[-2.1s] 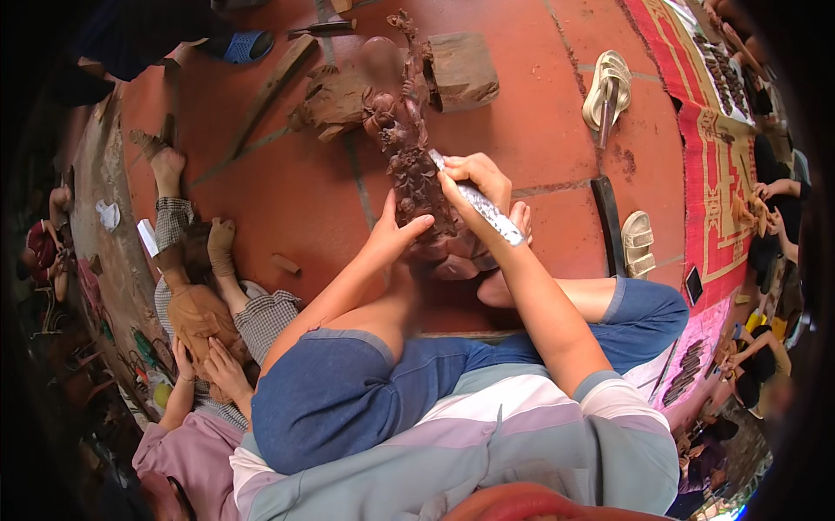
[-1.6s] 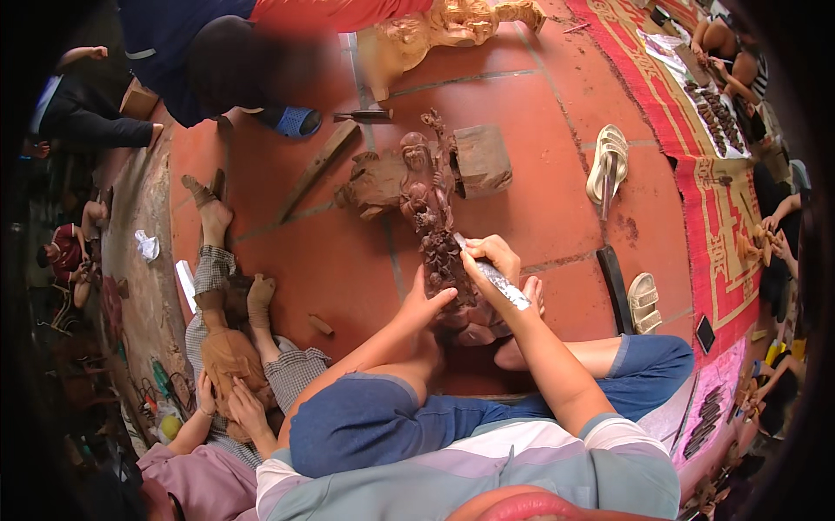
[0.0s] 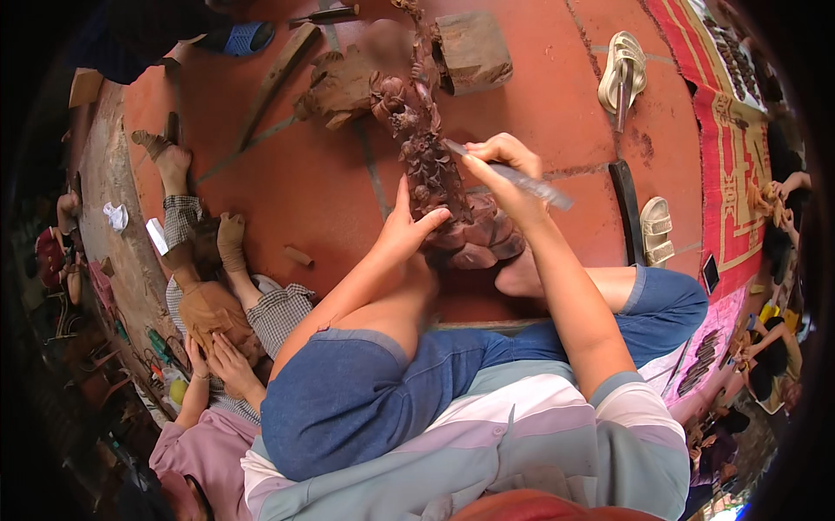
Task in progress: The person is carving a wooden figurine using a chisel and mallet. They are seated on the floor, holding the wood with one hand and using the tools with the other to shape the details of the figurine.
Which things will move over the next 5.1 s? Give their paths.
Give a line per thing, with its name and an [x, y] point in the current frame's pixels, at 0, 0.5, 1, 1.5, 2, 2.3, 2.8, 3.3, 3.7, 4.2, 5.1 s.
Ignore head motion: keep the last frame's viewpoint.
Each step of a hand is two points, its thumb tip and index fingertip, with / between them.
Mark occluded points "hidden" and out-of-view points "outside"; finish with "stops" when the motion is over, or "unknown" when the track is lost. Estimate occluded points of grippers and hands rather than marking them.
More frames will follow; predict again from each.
flat metal chisel: [511, 175] [459, 201] [457, 216] [445, 234] [442, 227] [441, 225] [434, 217] [430, 221] [424, 220] [427, 234] [431, 232]
dark carved wooden figurine: [423, 154] [423, 138] stops
left hand: [446, 210]/[405, 175] [445, 212]/[407, 175] [412, 190]/[407, 173] [415, 194]/[413, 179] [423, 197]/[420, 177] [419, 195]/[422, 176] [415, 187]/[414, 168] [411, 194]/[411, 175] [406, 186]/[406, 165] [411, 197]/[412, 180] [413, 196]/[412, 176]
right hand: [474, 155]/[480, 159] [425, 175]/[429, 168] [419, 190]/[426, 184] [425, 226]/[419, 197] [425, 222]/[419, 199] [429, 222]/[420, 199] [421, 213]/[415, 194] [418, 220]/[410, 201] [415, 215]/[411, 203] [415, 228]/[411, 213] [416, 223]/[412, 206]

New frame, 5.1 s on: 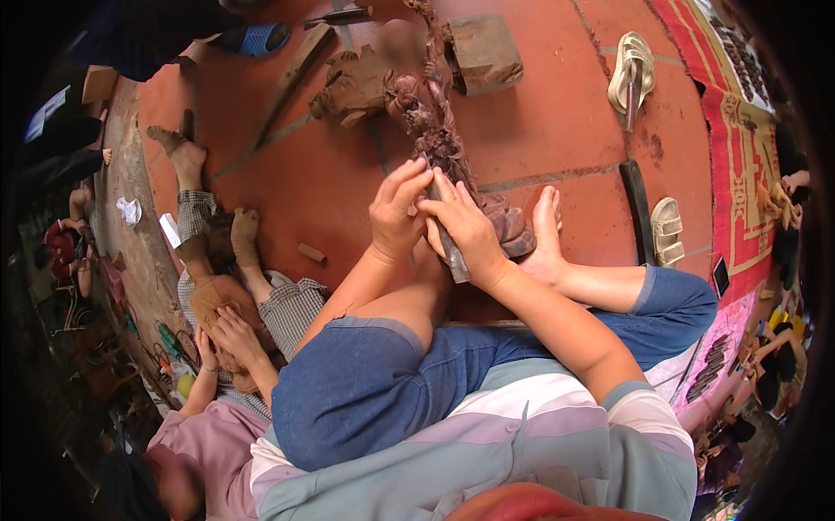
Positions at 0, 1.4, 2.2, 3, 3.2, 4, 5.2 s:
flat metal chisel: [445, 228] [455, 209] [459, 203] [458, 216] [458, 226] [452, 208] [424, 70]
left hand: [428, 193]/[427, 173] [437, 191]/[437, 170] [436, 183]/[436, 160] [437, 192]/[439, 176] [439, 203]/[440, 185] [434, 189]/[433, 172] [420, 194]/[426, 181]
right hand: [431, 219]/[427, 202] [445, 211]/[438, 192] [443, 201]/[437, 181] [445, 210]/[438, 194] [444, 219]/[437, 201] [441, 211]/[434, 196] [424, 122]/[421, 112]

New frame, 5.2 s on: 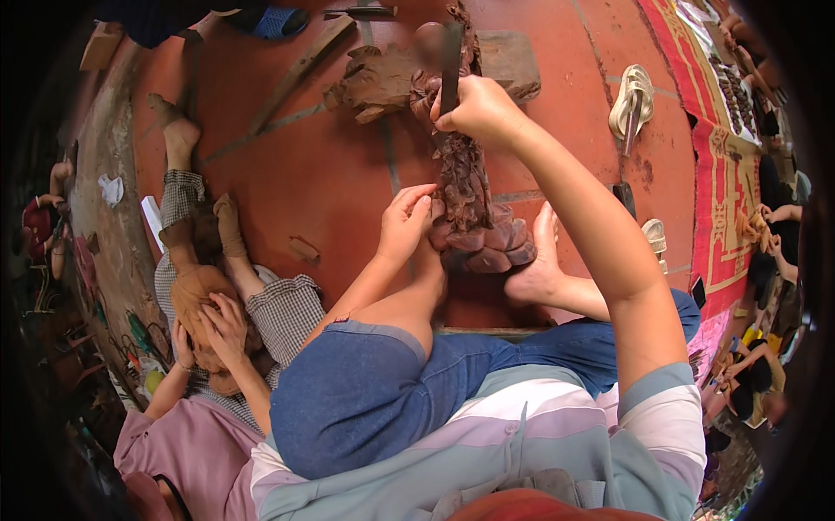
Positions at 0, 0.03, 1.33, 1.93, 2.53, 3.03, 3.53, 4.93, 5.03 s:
flat metal chisel: [450, 76] [454, 70] [433, 85] [435, 86] [419, 70] [417, 70] [432, 72] [419, 73] [413, 78]
left hand: [425, 198]/[430, 186] [426, 198]/[431, 186] [232, 502]/[480, 516] [405, 287]/[472, 287] [460, 236]/[462, 234] [459, 240]/[461, 237] [455, 225]/[444, 211] stops
right hand: [444, 126]/[441, 116] [445, 121]/[442, 112] [439, 126]/[438, 116] [442, 128]/[439, 119] [436, 107]/[433, 102] [434, 105]/[431, 100] [429, 106]/[437, 105] [425, 109]/[431, 106] [431, 110]/[429, 103]

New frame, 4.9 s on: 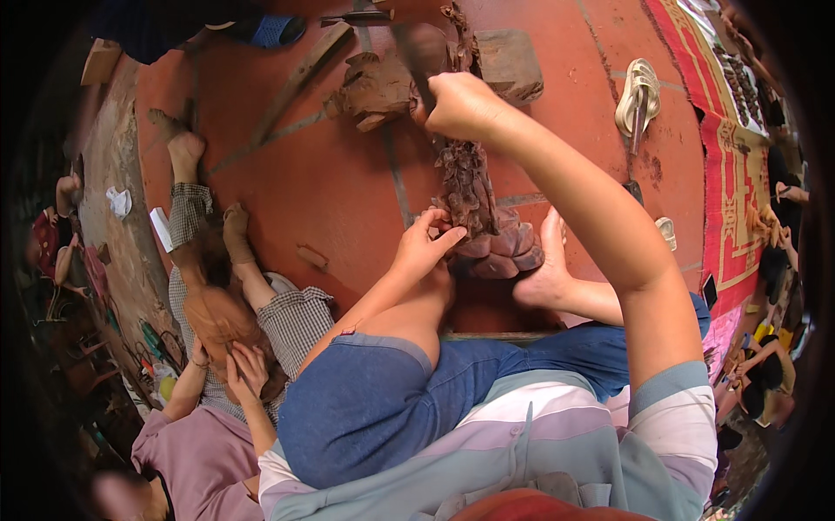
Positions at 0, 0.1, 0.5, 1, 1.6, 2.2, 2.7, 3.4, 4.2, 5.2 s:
flat metal chisel: [420, 78] [414, 83] [452, 72] [571, 203] [508, 223] [488, 233] [493, 237] [491, 244] [493, 243] [488, 248]
left hand: [461, 232]/[447, 216] [461, 232]/[447, 217] [458, 229]/[439, 205] [463, 213]/[451, 165] [461, 210]/[470, 186] [453, 190]/[460, 183] [465, 204]/[473, 186] [463, 204]/[472, 187] [466, 206]/[473, 189] [465, 210]/[468, 192]
right hand: [428, 115]/[433, 111] [433, 116]/[432, 109] [448, 111]/[450, 105] [536, 190]/[537, 183] [477, 197]/[488, 193] [471, 228]/[469, 213] [478, 230]/[474, 217] [475, 231]/[471, 219] [477, 231]/[472, 217] [475, 237]/[475, 235]

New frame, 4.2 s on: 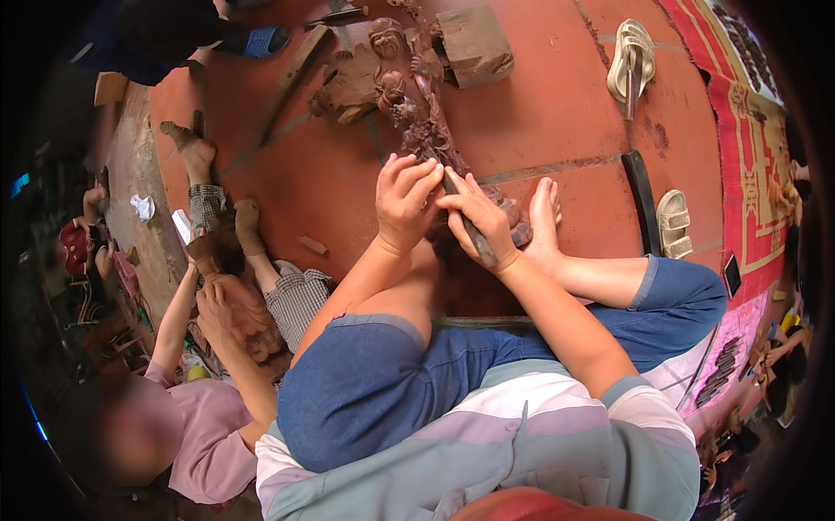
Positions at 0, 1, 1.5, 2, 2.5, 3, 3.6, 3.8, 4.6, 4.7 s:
flat metal chisel: [467, 219] [461, 225] [463, 214] [459, 206] [462, 204] [472, 207] [481, 215] [470, 191] [481, 196] [476, 189]
right hand: [450, 208]/[442, 195] [447, 214]/[445, 212] [449, 210]/[444, 205] [446, 209]/[441, 205] [450, 204]/[444, 201] [455, 204]/[448, 201] [460, 204]/[453, 201] [457, 197]/[450, 195] [465, 193]/[459, 190] [462, 190]/[457, 187]

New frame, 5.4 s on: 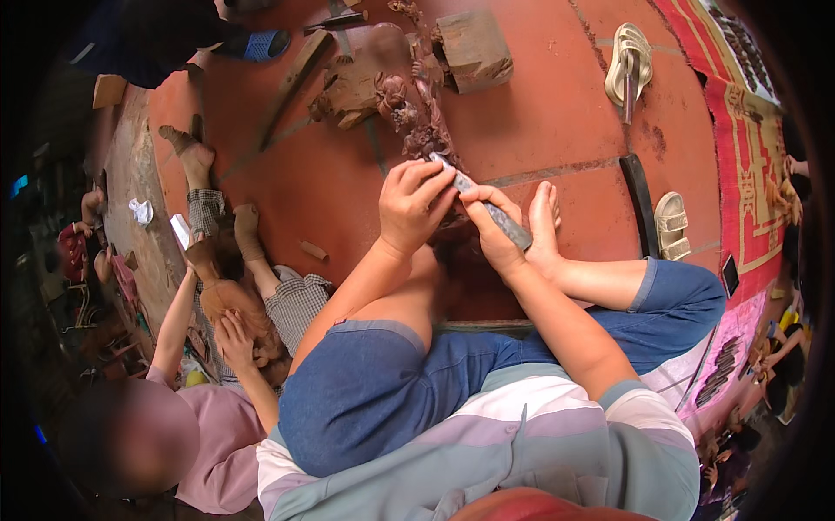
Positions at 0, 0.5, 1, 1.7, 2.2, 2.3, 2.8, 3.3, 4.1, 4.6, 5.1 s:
flat metal chisel: [483, 202] [473, 194] [480, 217] [477, 211] [472, 204] [476, 223] [456, 213] [483, 232] [612, 292] [594, 306] [584, 321]
dark carved wooden figurine: [423, 135] [419, 137] [419, 136] [421, 138] [420, 137] [422, 138] [419, 136] [427, 146] [442, 170] stops
left hand: [447, 187]/[448, 172] [442, 181]/[441, 165] [445, 191]/[444, 173] [442, 189]/[439, 173] [442, 188]/[439, 173] [442, 191]/[439, 176] [439, 191]/[432, 174] [445, 207]/[444, 186] [440, 220]/[481, 217] [355, 287]/[388, 266] [351, 314]/[379, 342]
right hand: [465, 201]/[460, 195] [460, 199]/[452, 195] [460, 207]/[453, 202] [460, 208]/[452, 205] [458, 205]/[452, 204] [456, 212]/[451, 210] [447, 212]/[447, 212] [469, 231]/[466, 228] [615, 285]/[599, 277] [594, 298]/[578, 291] [560, 318]/[564, 312]

